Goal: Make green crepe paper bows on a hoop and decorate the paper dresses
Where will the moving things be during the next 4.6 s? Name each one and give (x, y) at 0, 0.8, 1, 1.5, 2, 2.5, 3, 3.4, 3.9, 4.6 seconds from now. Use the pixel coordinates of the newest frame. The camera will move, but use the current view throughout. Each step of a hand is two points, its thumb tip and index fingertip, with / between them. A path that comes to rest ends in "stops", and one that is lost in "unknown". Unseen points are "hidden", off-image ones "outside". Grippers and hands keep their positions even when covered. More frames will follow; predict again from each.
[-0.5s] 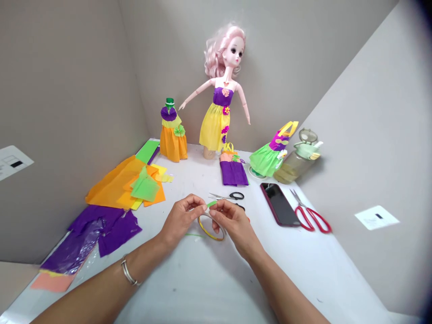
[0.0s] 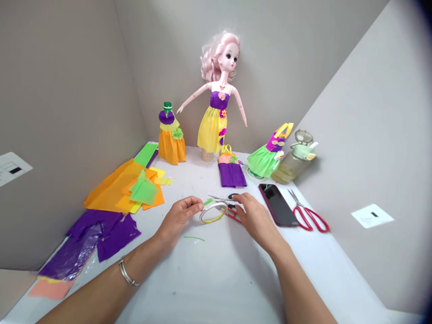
small green crepe paper piece: (208, 202) (197, 191) (197, 191) (193, 188) (191, 187) (193, 189) (183, 182) (208, 200) (215, 208) (216, 216)
thin white and yellow tape roll: (214, 212) (191, 212) stops
black-handled scissors: (225, 199) (224, 205) (224, 207) (225, 203) (197, 218) (198, 217) (207, 206) (227, 197) stops
left hand: (204, 205)/(202, 209) (195, 195)/(194, 197) (195, 196)/(194, 198) (191, 192)/(190, 194) (190, 192)/(189, 195) (193, 194)/(191, 197) (182, 187)/(182, 189) (203, 203)/(201, 206) (209, 211)/(208, 215) (204, 214)/(209, 218)
right hand: (236, 206)/(230, 203) (234, 211)/(230, 214) (237, 214)/(229, 209) (227, 202)/(216, 203) (206, 211)/(192, 221) (207, 208)/(194, 220) (210, 208)/(205, 204) (215, 208)/(214, 206) (215, 209)/(215, 211) (211, 218)/(210, 216)

